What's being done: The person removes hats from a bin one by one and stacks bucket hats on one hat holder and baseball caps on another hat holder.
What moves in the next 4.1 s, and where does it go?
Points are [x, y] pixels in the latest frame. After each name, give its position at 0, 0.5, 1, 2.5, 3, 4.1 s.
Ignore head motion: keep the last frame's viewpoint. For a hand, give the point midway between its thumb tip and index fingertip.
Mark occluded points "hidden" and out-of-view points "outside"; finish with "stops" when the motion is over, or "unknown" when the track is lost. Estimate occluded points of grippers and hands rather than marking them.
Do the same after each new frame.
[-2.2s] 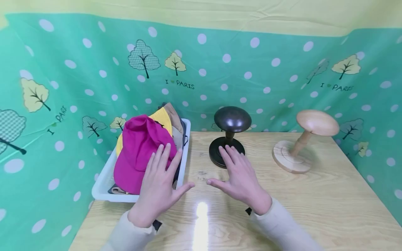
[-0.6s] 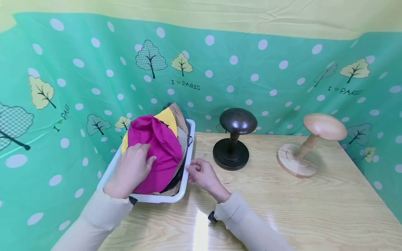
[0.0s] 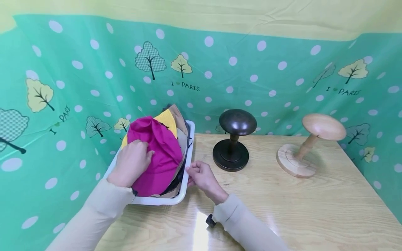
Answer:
magenta baseball cap: [155, 152] [155, 152] [155, 152] [171, 150] [179, 148] [195, 144]
left hand: [145, 154] [143, 153] [142, 147] [150, 136] [160, 135] [173, 128]
right hand: [183, 170] [184, 171] [184, 171] [185, 171] [185, 173] [210, 153]

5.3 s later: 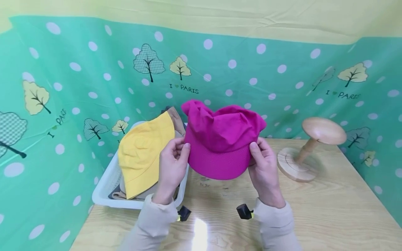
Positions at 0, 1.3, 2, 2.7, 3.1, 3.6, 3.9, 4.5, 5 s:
magenta baseball cap: [222, 139] [239, 127] [237, 120] [236, 128] [236, 133] [235, 137] [234, 140] [232, 142] [230, 143]
left hand: [186, 143] [208, 132] [209, 125] [210, 138] [210, 144] [210, 150] [209, 153] [209, 160] [209, 164]
right hand: [249, 142] [268, 127] [263, 119] [260, 133] [258, 140] [255, 149] [252, 153] [248, 158] [246, 162]

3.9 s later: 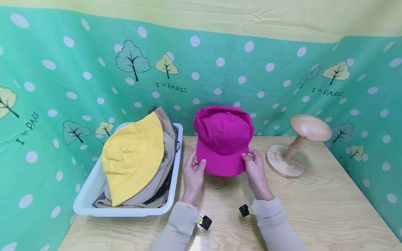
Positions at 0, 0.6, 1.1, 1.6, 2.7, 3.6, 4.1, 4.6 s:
left hand: [199, 154] [199, 160] [199, 165] [204, 157] [205, 162] [209, 171] [190, 173] [171, 170]
right hand: [242, 152] [239, 157] [237, 161] [244, 152] [253, 152] [236, 155] [209, 164] [191, 172]

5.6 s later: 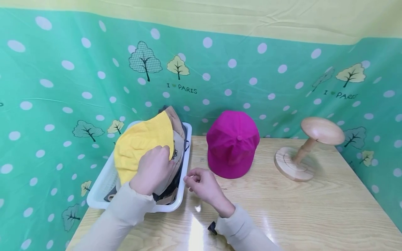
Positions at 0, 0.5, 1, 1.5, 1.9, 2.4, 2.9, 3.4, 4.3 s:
yellow bucket hat: [143, 145] [144, 144] [144, 145] [145, 145] [145, 144] [148, 138] [157, 146] [176, 149] [199, 152]
left hand: [167, 161] [168, 160] [166, 158] [167, 158] [164, 155] [160, 146] [169, 149] [184, 153] [205, 164]
right hand: [182, 179] [180, 181] [179, 182] [179, 182] [179, 182] [179, 182] [184, 176] [196, 163] [204, 165]

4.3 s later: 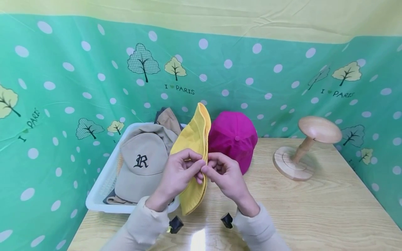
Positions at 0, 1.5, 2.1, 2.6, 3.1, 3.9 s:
yellow bucket hat: [193, 150] [200, 130] [200, 148] [206, 157] [222, 157] [261, 152]
left hand: [202, 164] [188, 165] [183, 166] [184, 161] [200, 158] [239, 151]
right hand: [201, 165] [211, 159] [218, 153] [222, 150] [237, 152] [280, 148]

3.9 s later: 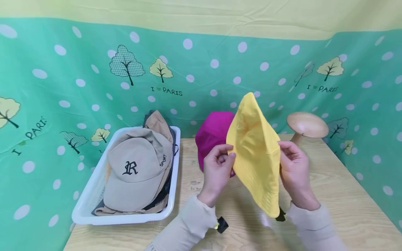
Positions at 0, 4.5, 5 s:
yellow bucket hat: [254, 151] [297, 143] [297, 141]
left hand: [232, 151] [263, 146] [262, 144]

